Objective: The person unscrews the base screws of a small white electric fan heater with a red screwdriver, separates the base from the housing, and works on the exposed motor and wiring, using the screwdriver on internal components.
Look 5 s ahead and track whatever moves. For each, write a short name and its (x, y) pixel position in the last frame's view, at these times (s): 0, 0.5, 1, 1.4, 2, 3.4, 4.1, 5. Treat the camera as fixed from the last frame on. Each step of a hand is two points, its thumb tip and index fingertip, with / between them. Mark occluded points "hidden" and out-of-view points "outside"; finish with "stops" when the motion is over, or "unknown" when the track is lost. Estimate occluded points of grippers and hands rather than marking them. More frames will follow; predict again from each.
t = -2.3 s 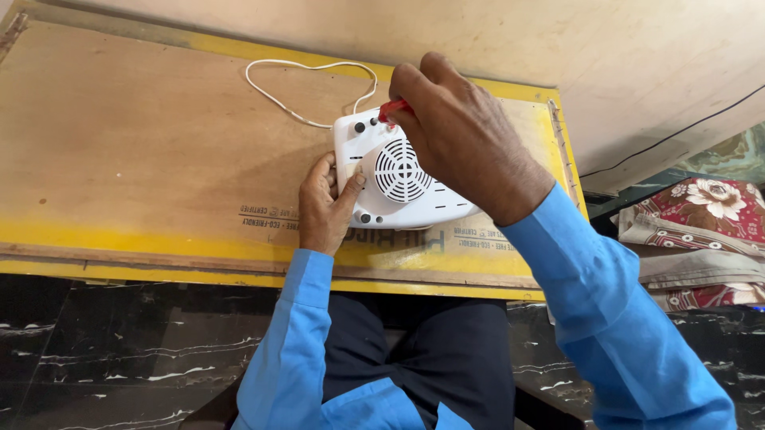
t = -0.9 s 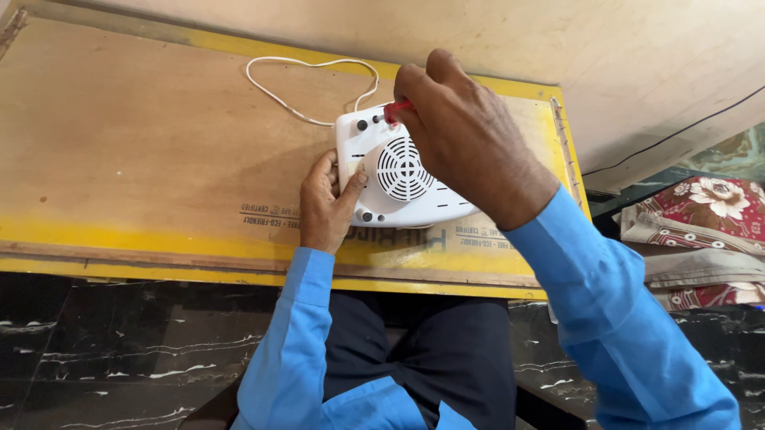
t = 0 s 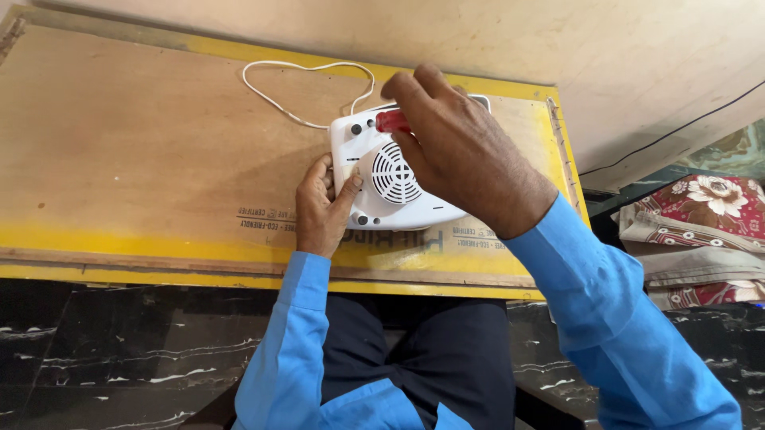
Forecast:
red screwdriver: (390, 121) (382, 116) (405, 115) (406, 108) (393, 112) (421, 118) (432, 123) (584, 131)
white vented base plate: (404, 171) (403, 170) (406, 172) (407, 170) (404, 170) (412, 172) (414, 173) (428, 167)
right hand: (392, 129)/(397, 103) (406, 118)/(395, 107) (396, 118)/(409, 107) (390, 120)/(411, 90) (402, 125)/(392, 105) (401, 120)/(422, 112) (406, 134)/(422, 104) (606, 170)/(615, 151)

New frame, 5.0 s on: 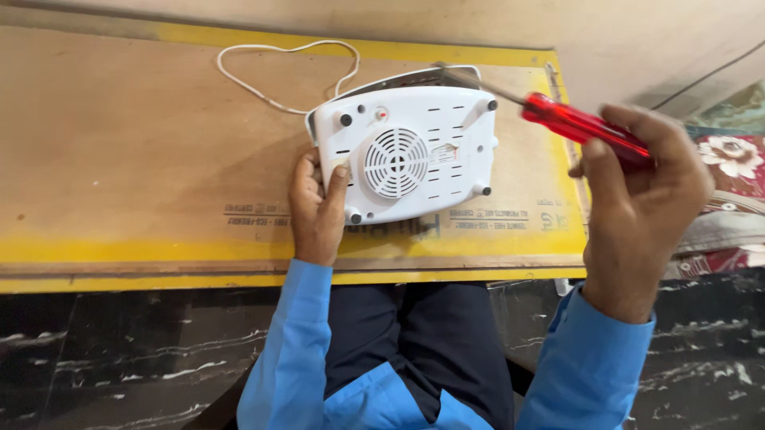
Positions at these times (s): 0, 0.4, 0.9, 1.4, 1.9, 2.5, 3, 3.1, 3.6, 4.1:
red screwdriver: (552, 115) (561, 185) (530, 175) (530, 174) (556, 179) stops
white vented base plate: (406, 153) (415, 159) (427, 160) (428, 168) (439, 194) (444, 190) (445, 165) (447, 155) (452, 114) (452, 117)
left hand: (343, 165)/(337, 152) (350, 167)/(345, 155) (360, 173)/(354, 159) (358, 189)/(352, 172) (375, 220)/(367, 202) (380, 214)/(369, 191) (375, 186)/(367, 166) (372, 176)/(367, 156) (342, 132)/(351, 123) (343, 133)/(354, 122)
right hand: (595, 149)/(605, 126) (571, 204)/(566, 201) (528, 202)/(540, 194) (529, 212)/(531, 201) (483, 227)/(503, 189) (487, 219)/(499, 196) (509, 206)/(518, 177) (519, 197)/(529, 167) (530, 189)/(505, 193) (417, 199)/(404, 189)

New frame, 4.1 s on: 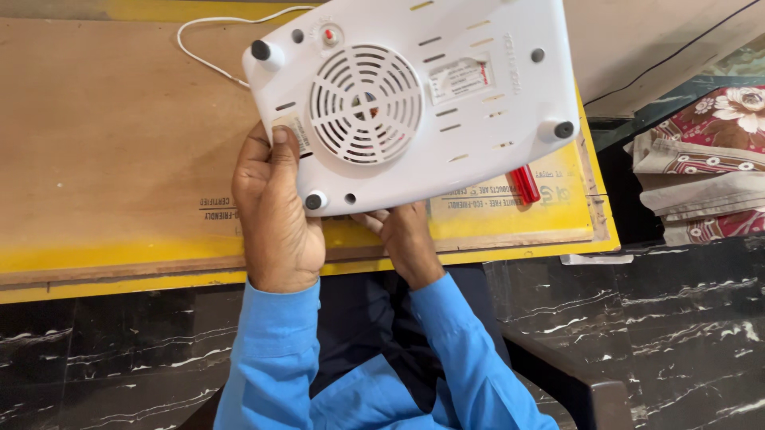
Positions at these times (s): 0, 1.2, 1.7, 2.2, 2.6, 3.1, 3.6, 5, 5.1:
white vented base plate: (409, 98) (403, 71) (425, 112) (428, 121) (425, 115) (429, 117) (431, 117) (423, 99) (424, 99)
left hand: (281, 127)/(297, 112) (291, 104)/(297, 89) (337, 132)/(335, 118) (348, 137)/(341, 121) (341, 127)/(327, 109) (325, 142)/(320, 129) (369, 111)/(310, 82) (367, 112)/(331, 76) (368, 118)/(341, 80)
right hand: (390, 186)/(379, 175) (416, 67)/(389, 62) (524, 145)/(505, 133) (481, 151)/(494, 125) (478, 137)/(498, 106) (483, 145)/(500, 116) (537, 133)/(520, 118) (384, 93)/(390, 46) (385, 96)/(387, 46)

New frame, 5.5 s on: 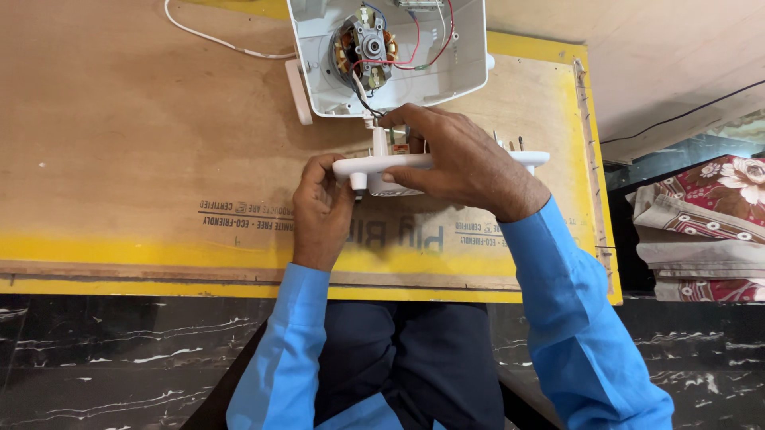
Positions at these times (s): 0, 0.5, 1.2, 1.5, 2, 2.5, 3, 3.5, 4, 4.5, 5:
white vented base plate: (428, 164) (426, 164) (425, 163) (426, 167) (428, 166) (428, 170) (430, 175) (413, 183) (404, 201) (392, 195) (393, 203)
left hand: (357, 178)/(350, 163) (356, 180)/(350, 164) (358, 205)/(368, 198) (363, 202)/(380, 190) (360, 196)/(379, 188) (359, 197)/(380, 191) (357, 199)/(376, 191) (352, 197)/(373, 188) (322, 185)/(340, 167) (311, 176)/(333, 161) (313, 178)/(331, 163)
right hand: (390, 176)/(390, 123) (382, 173)/(385, 122) (379, 170)/(383, 118) (382, 171)/(385, 122) (384, 170)/(384, 126) (387, 172)/(387, 130) (401, 182)/(397, 138) (405, 177)/(386, 126) (384, 192)/(374, 125) (374, 204)/(366, 126) (372, 199)/(367, 126)

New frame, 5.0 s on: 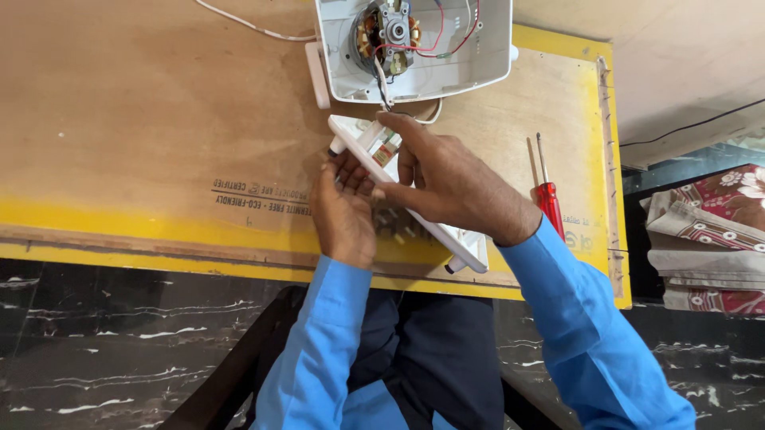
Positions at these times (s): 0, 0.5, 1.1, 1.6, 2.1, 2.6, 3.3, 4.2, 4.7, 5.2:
small metal screw: hidden (352, 242) (504, 370) (525, 215) (502, 203) (488, 194) stops
small metal screw: hidden hidden hidden hidden hidden hidden hidden (443, 320) (477, 305) (491, 204)
left hand: (325, 165)/(343, 151) (339, 241)/(341, 199) (480, 326)/(484, 253) (370, 264)/(388, 261) (394, 247)/(410, 245) (402, 240)/(420, 233) (420, 237)/(435, 231) (437, 305)/(439, 298) (440, 301)/(447, 296) (360, 239)/(375, 244)
right hand: (385, 189)/(384, 113) (505, 202)/(513, 176) (489, 345)/(496, 326) (520, 213)/(526, 210) (497, 206)/(504, 206) (506, 222)/(508, 212) (482, 237)/(489, 214) (467, 322)/(472, 307) (486, 306)/(491, 305) (495, 205)/(500, 203)

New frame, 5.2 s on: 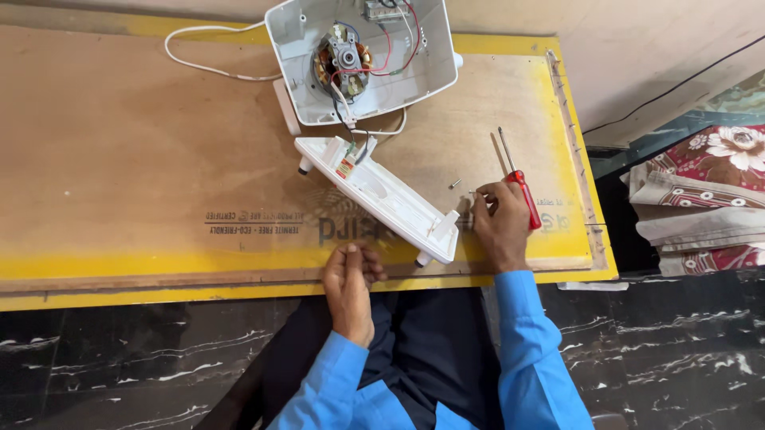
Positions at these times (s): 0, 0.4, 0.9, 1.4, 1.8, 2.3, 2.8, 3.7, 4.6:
white vented base plate: (378, 198) (378, 198) (374, 199) (382, 194) (373, 196) (362, 203) (359, 202) (358, 206) (386, 191)
left hand: (353, 244)/(368, 248) (346, 205)/(357, 199) (342, 159)/(319, 130) (357, 189)/(320, 150) (341, 196)/(320, 181) (320, 180)/(324, 155) (310, 181)/(337, 146) (303, 189)/(344, 150) (330, 190)/(335, 178)
right hand: (476, 195)/(480, 192) (474, 179)/(479, 174) (396, 173)/(390, 157) (386, 189)/(379, 162) (381, 195)/(380, 139) (368, 200)/(376, 142) (366, 199)/(375, 145) (365, 200)/(366, 160) (439, 262)/(432, 170)

